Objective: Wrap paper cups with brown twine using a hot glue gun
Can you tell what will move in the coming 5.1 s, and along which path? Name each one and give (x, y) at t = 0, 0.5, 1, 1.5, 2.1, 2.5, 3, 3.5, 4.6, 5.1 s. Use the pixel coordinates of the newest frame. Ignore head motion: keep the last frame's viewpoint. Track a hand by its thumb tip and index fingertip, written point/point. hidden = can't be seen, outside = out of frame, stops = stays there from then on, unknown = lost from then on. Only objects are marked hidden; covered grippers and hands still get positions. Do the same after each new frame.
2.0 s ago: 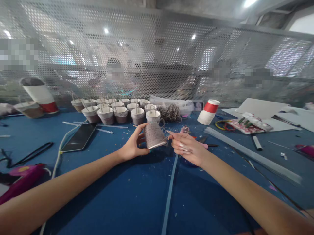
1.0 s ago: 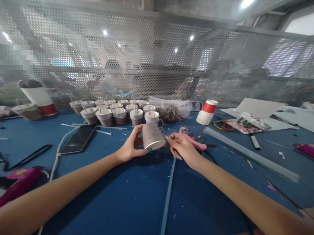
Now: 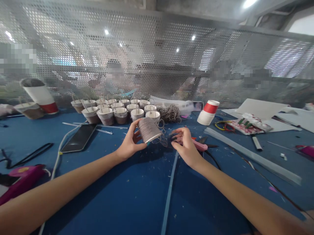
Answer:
twine-wrapped paper cup: (150, 130) (158, 140) (158, 141) (155, 137) (149, 128) (147, 127) (147, 128) (145, 126) stops
pink hot glue gun: (196, 143) (196, 143) (196, 143) (196, 143) (196, 143) (186, 139) (187, 123) (174, 141) stops
left hand: (149, 144)/(143, 120) (152, 157)/(155, 127) (152, 158)/(156, 126) (151, 152)/(151, 128) (148, 141)/(141, 123) (147, 137)/(139, 122) (147, 139)/(140, 123) (148, 140)/(138, 122) stops
right hand: (171, 141)/(175, 133) (162, 159)/(166, 126) (161, 157)/(166, 127) (162, 154)/(165, 128) (190, 125)/(191, 119) (189, 150)/(191, 139) (183, 127)/(190, 131) (166, 147)/(162, 140) (166, 147)/(158, 141) (166, 147)/(160, 145)

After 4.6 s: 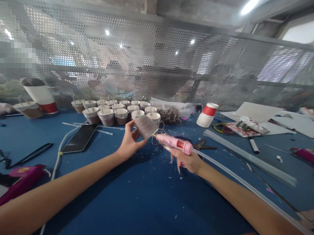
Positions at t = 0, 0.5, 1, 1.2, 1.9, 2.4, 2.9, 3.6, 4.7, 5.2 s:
twine-wrapped paper cup: (146, 127) (146, 127) (145, 127) (145, 126) (144, 126) (145, 126) (147, 129) (154, 135) stops
pink hot glue gun: (175, 144) (176, 143) (178, 140) (179, 139) (178, 139) (182, 140) (199, 150) stops
left hand: (148, 140)/(138, 123) (148, 140)/(137, 123) (148, 140)/(137, 123) (147, 140)/(137, 123) (146, 141)/(136, 124) (145, 140)/(137, 124) (147, 142)/(139, 124) (150, 149)/(147, 128) (151, 150)/(149, 131) (151, 150)/(149, 131)
right hand: (167, 148)/(159, 142) (168, 148)/(161, 146) (169, 144)/(161, 137) (171, 144)/(163, 137) (171, 143)/(165, 145) (182, 145)/(185, 137) (162, 151)/(172, 148) (169, 139)/(179, 141) (168, 138)/(177, 141) (167, 139)/(175, 143)

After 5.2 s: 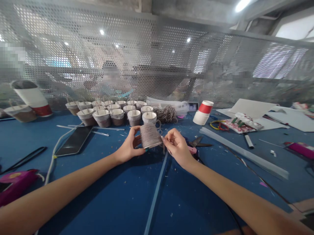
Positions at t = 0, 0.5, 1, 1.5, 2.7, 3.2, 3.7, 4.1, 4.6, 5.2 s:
twine-wrapped paper cup: (150, 136) (147, 132) (144, 128) (144, 129) (142, 128) (140, 128) (152, 138) (151, 137) (143, 128) (141, 128)
left hand: (147, 149)/(144, 131) (145, 143)/(139, 128) (145, 141)/(135, 128) (145, 143)/(135, 128) (143, 142)/(132, 128) (138, 137)/(132, 125) (147, 154)/(152, 132) (148, 153)/(146, 130) (145, 143)/(136, 126) (143, 143)/(134, 127)
right hand: (162, 138)/(171, 141) (171, 134)/(176, 136) (166, 146)/(168, 154) (161, 151)/(164, 155) (175, 133)/(172, 145) (178, 129)/(182, 131) (159, 153)/(162, 128) (160, 150)/(161, 127) (168, 160)/(166, 150) (165, 155)/(164, 145)

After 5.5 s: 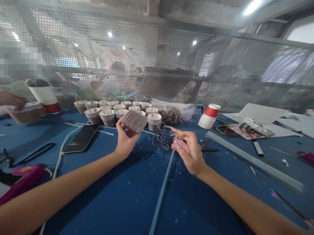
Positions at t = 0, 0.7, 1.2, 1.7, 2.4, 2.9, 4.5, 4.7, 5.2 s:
twine-wrapped paper cup: (134, 121) (138, 125) stops
short piece of brown twine: (158, 140) (158, 140) (158, 140) (157, 148) (151, 157) stops
long tangled strand of brown twine: (163, 132) (163, 132) (163, 132) (163, 132) (163, 132) (159, 131) hidden (158, 113) (161, 117)
right hand: (177, 144)/(178, 139) (162, 158)/(161, 141) (164, 154)/(167, 154) (164, 159)/(163, 154) (168, 155)/(168, 145) (163, 131)/(161, 133) unknown

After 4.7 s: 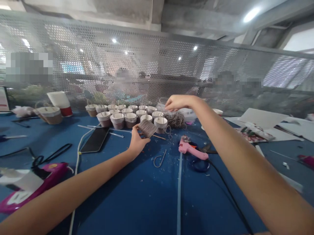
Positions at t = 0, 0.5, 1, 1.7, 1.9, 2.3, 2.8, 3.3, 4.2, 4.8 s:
twine-wrapped paper cup: (147, 128) (147, 128) (147, 128) (147, 127) (147, 128) (153, 128) (163, 135) (156, 140) (152, 135) (155, 135)
short piece of brown twine: (159, 159) (159, 159) (159, 159) (159, 160) (158, 158) (158, 155) (167, 151) (165, 148) (163, 158) (164, 160)
long tangled strand of brown twine: (167, 117) (169, 121) (170, 126) (171, 132) stops
left hand: (150, 139)/(142, 126) (150, 139)/(141, 126) (150, 139)/(141, 126) (149, 138)/(140, 126) (150, 138)/(141, 126) (156, 142)/(147, 126) (157, 148)/(161, 134) (150, 137)/(161, 137) (151, 131)/(156, 132) (147, 127)/(161, 137)
right hand: (166, 113)/(165, 109) (172, 109)/(169, 112) unknown

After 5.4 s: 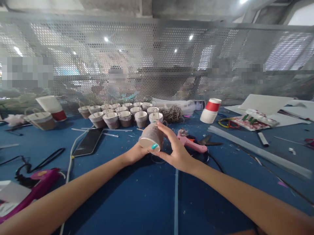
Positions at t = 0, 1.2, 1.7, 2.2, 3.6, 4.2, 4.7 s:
pink hot glue gun: (192, 144) (183, 137) (186, 123) (181, 134) (180, 135) stops
left hand: (156, 146)/(159, 138) (155, 140)/(151, 128) (152, 138)/(150, 128) (147, 132)/(148, 129) stops
right hand: (155, 152)/(157, 126) (184, 140)/(186, 137) (184, 123)/(179, 129) (174, 140)/(170, 136) (174, 141)/(170, 138) (174, 143)/(171, 140) (175, 144)/(177, 147)

